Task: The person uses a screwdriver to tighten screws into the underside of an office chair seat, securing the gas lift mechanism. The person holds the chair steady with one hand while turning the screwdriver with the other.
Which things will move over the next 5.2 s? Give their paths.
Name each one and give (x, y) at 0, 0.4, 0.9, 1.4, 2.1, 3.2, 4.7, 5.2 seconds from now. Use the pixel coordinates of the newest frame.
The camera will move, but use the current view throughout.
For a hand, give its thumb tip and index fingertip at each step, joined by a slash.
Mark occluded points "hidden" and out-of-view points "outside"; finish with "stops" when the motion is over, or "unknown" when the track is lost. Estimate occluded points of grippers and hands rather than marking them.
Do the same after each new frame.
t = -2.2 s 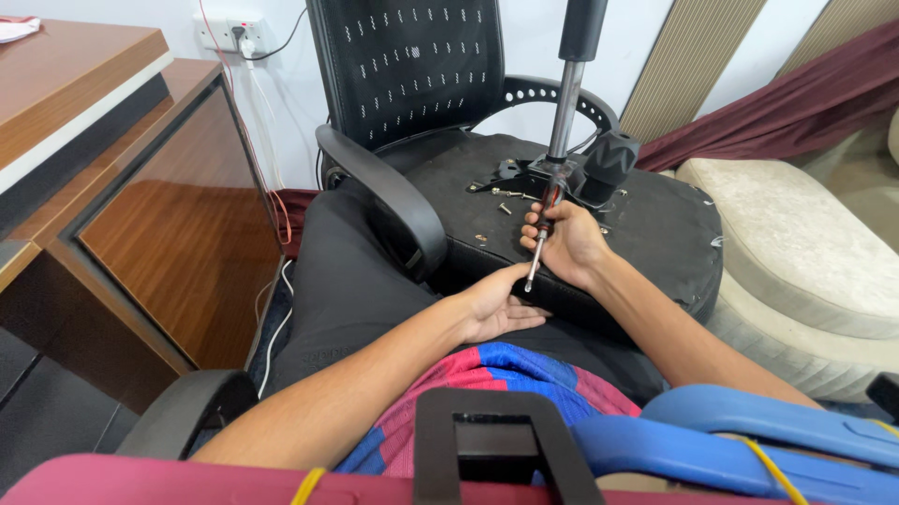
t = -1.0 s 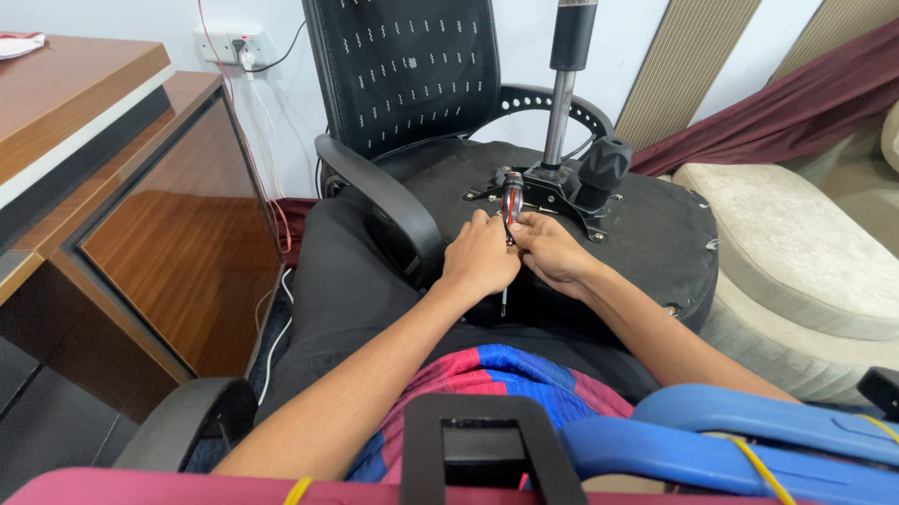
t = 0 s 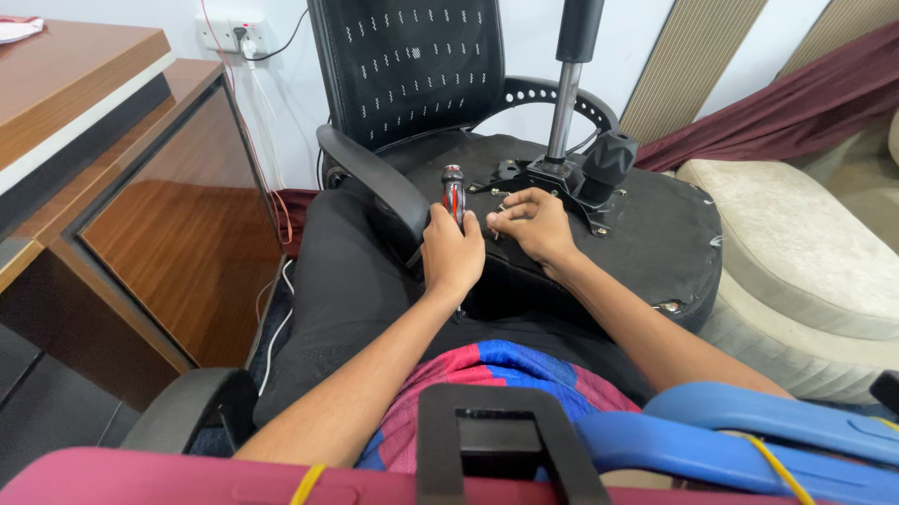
small metal screw: (496, 231) (471, 234) (473, 234) (474, 229) (472, 229) (475, 229) hidden hidden
left hand: (470, 212)/(453, 221) (481, 238)/(455, 227) stops
right hand: (492, 220)/(505, 205) (479, 228)/(487, 217) (481, 231)/(490, 224) (481, 225)/(485, 223) stops

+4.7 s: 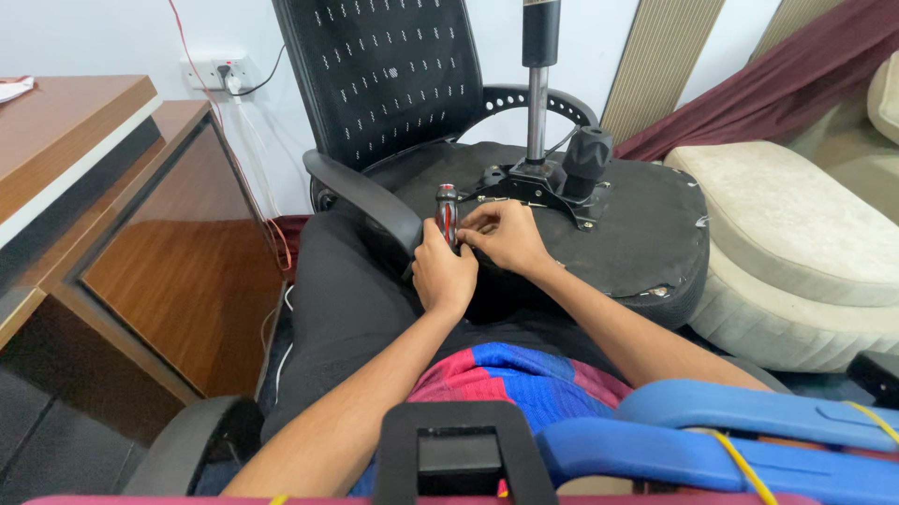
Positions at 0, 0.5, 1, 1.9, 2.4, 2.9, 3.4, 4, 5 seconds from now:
red and black screwdriver: (448, 234) (448, 234) (450, 234) (450, 234) (449, 234) (450, 233) (450, 229) (495, 180) (499, 236)
left hand: (466, 240)/(444, 232) (465, 241)/(443, 233) (466, 237)/(446, 232) (466, 239)/(446, 232) (466, 242)/(446, 230) (464, 238)/(446, 233) (465, 238)/(447, 229) (471, 243)/(458, 219) (466, 241)/(461, 234)
right hand: (462, 235)/(465, 227) (462, 235)/(467, 230) (466, 235)/(462, 226) (469, 233)/(468, 227) (462, 234)/(467, 229) (468, 232)/(465, 226) (446, 237)/(455, 232) (501, 150)/(500, 152) (476, 244)/(473, 226)

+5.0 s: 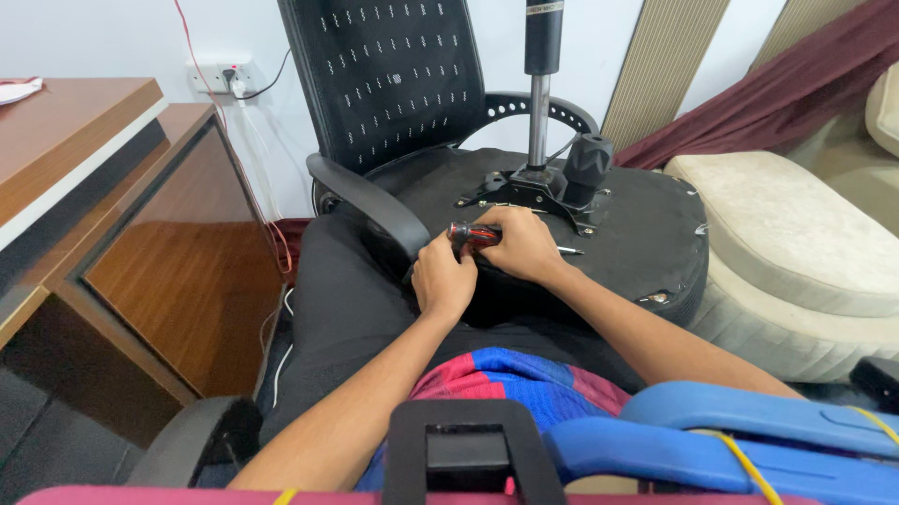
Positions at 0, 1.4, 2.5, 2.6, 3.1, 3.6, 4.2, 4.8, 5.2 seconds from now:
red and black screwdriver: (500, 240) (496, 239) (494, 239) (493, 239) (493, 238) (496, 207) (514, 165) (482, 158) (475, 161)
left hand: (468, 245)/(463, 237) (466, 245)/(460, 236) (458, 244)/(453, 221) (459, 247)/(450, 220) (459, 244)/(451, 225) (457, 244)/(466, 231) (460, 238)/(461, 223) (460, 241)/(465, 231) (470, 235)/(467, 232)
right hand: (477, 247)/(474, 230) (480, 246)/(472, 227) (476, 246)/(462, 228) (476, 247)/(463, 231) (470, 249)/(473, 231) (481, 220)/(483, 196) (505, 160)/(539, 107) (469, 160)/(503, 87) (474, 142)/(487, 88)

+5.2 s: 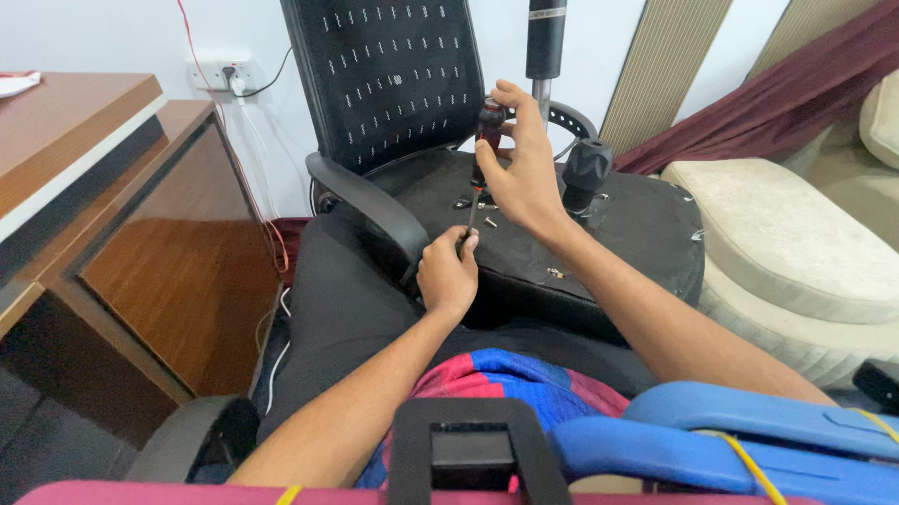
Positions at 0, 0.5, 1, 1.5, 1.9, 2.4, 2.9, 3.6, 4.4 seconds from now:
right hand: (482, 143)/(497, 89) (487, 129)/(489, 85) (481, 135)/(475, 89) (490, 130)/(489, 80) (499, 129)/(491, 85) (487, 130)/(491, 93) (492, 128)/(488, 89) (490, 126)/(481, 90) (487, 128)/(481, 95)

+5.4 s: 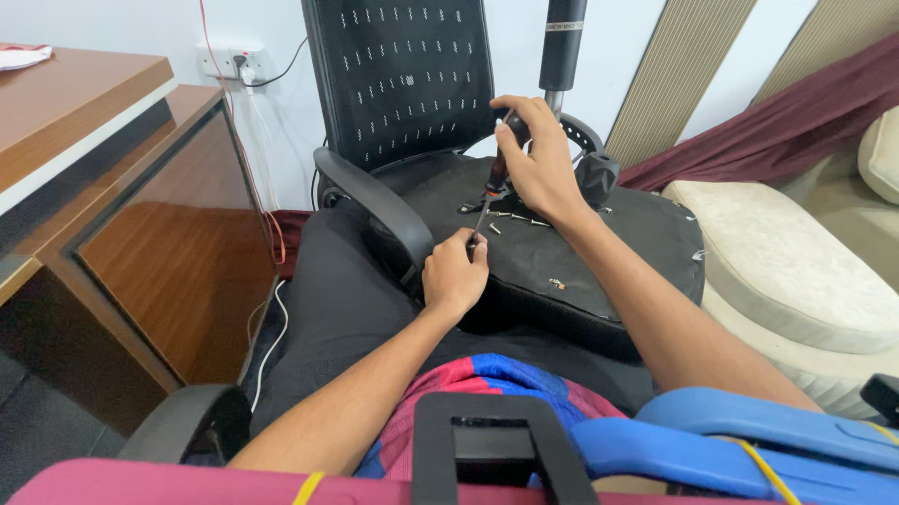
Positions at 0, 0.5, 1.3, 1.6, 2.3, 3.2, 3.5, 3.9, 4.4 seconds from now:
right hand: (504, 132)/(496, 105) (487, 134)/(487, 105) (482, 137)/(485, 104) (495, 134)/(490, 100) (477, 132)/(480, 107) (489, 132)/(478, 99) (483, 133)/(483, 103) (490, 132)/(481, 96) (482, 130)/(482, 101)

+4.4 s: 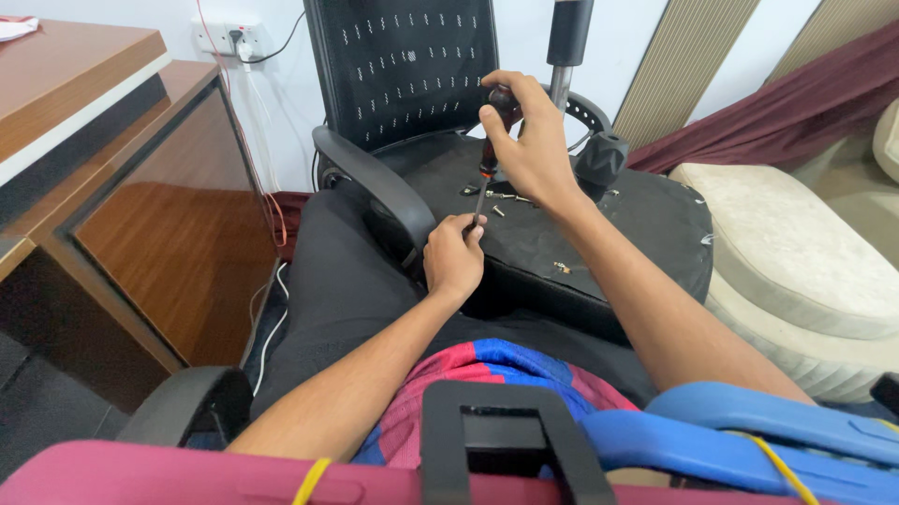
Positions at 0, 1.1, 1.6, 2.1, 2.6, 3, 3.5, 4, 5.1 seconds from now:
right hand: (488, 111)/(489, 80) (500, 114)/(495, 79) (506, 113)/(497, 72) (487, 115)/(488, 89) (499, 114)/(491, 76) (495, 115)/(498, 91) (502, 112)/(498, 70) (494, 114)/(496, 83) (489, 113)/(484, 77)

